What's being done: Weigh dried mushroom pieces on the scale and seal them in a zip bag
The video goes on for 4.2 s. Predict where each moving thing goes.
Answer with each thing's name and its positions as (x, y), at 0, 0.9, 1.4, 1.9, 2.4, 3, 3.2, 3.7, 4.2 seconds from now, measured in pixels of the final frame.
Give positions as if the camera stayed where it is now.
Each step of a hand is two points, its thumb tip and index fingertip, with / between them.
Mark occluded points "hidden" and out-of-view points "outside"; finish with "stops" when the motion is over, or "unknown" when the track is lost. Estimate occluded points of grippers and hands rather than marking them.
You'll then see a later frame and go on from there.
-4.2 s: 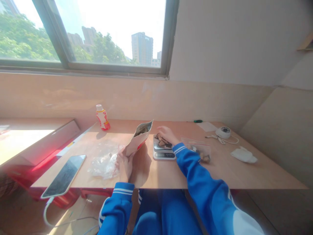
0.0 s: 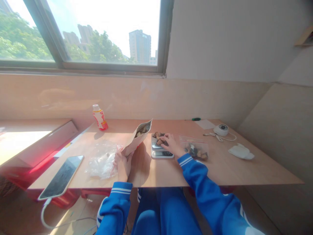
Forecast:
clear zip bag with red seal: hidden hidden hidden hidden (113, 159) (134, 160) (135, 160) (143, 159) (149, 151)
single dried mushroom piece: (160, 142) (182, 156) (183, 160) stops
right hand: (163, 144)/(160, 139) (184, 160)/(185, 156) (186, 162)/(185, 157) (187, 162)/(186, 156) (188, 160)/(187, 155) (146, 165)/(143, 163) (148, 162)/(146, 165) (150, 149)/(154, 152) (167, 142)/(166, 140)

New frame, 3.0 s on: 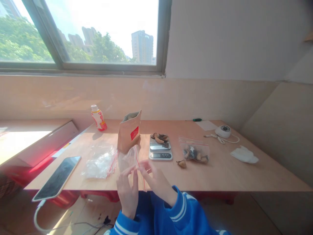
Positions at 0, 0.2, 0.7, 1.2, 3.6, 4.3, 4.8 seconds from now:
clear zip bag with red seal: (129, 162) (130, 162) (138, 161) (146, 153) (143, 155) (142, 157) (144, 158)
left hand: (135, 173)/(133, 168) (141, 174)/(134, 165) (138, 158)/(139, 151) (137, 146)/(136, 143) (138, 150)/(135, 146) (137, 149)/(137, 147) (149, 149)/(148, 148)
right hand: (141, 168)/(138, 165) (143, 165)/(141, 168) (145, 151)/(150, 155) (165, 143)/(164, 142) (165, 138)/(164, 135) (156, 133)/(153, 132) (157, 139)/(156, 134)

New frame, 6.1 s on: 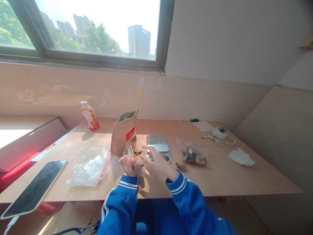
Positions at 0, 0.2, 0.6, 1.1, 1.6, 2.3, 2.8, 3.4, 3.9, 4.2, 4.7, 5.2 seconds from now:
clear zip bag with red seal: (135, 155) (136, 156) (151, 156) (155, 162) (159, 166) (159, 167) (159, 166) (157, 166) stops
heap of dried mushroom pieces: (136, 153) (138, 155) (150, 158) (156, 164) (159, 168) (159, 169) (159, 168) (157, 169) stops
left hand: (133, 161)/(135, 163) (135, 162)/(138, 165) (139, 152)/(140, 148) (146, 158)/(147, 158) (145, 158)/(146, 159) (147, 157)/(147, 156) (145, 157)/(144, 158) (143, 155)/(143, 154) (144, 156)/(142, 156) (144, 156)/(144, 155) stops
right hand: (140, 158)/(141, 146) (138, 168)/(138, 159) (161, 158)/(157, 149) (171, 157)/(164, 153) (173, 155)/(166, 156) (173, 156)/(167, 156) (174, 155)/(169, 157) (174, 155)/(169, 156) (173, 156)/(170, 156) (171, 156)/(169, 156) (167, 158)/(166, 157) (170, 157)/(168, 156)

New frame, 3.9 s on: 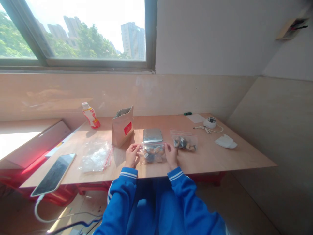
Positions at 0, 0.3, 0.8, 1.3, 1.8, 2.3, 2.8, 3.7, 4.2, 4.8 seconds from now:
left hand: (141, 145)/(140, 146) (141, 145)/(141, 145) (142, 146)/(143, 146) (142, 146)/(142, 146) (144, 147)/(144, 145) (145, 148)/(143, 145) (145, 148)/(142, 143) (146, 149)/(147, 148) (148, 150)/(148, 149) (150, 151)/(150, 151)
right hand: (166, 144)/(164, 145) (164, 144)/(163, 145) (161, 146)/(160, 146) (163, 145)/(162, 145) (160, 146)/(160, 146) (159, 147)/(158, 147) (160, 147)/(159, 147) (158, 148)/(157, 148) (155, 150)/(155, 151) (152, 149)/(151, 150)

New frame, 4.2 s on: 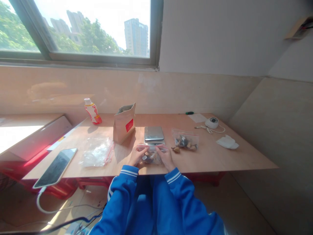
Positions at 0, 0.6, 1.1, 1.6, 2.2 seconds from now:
clear zip bag with red seal: (152, 155) (151, 156) (151, 155) (188, 138) (181, 134)
heap of dried mushroom pieces: (152, 157) (151, 158) (150, 157) (188, 140) (181, 136)
left hand: (149, 147)/(149, 147) (151, 149)/(150, 148) (150, 148)/(149, 148) (142, 143)/(146, 145) (142, 143)/(146, 145)
right hand: (156, 147)/(155, 148) (153, 147)/(152, 148) (151, 147)/(151, 148) (192, 133)/(194, 130) (186, 130)/(192, 126)

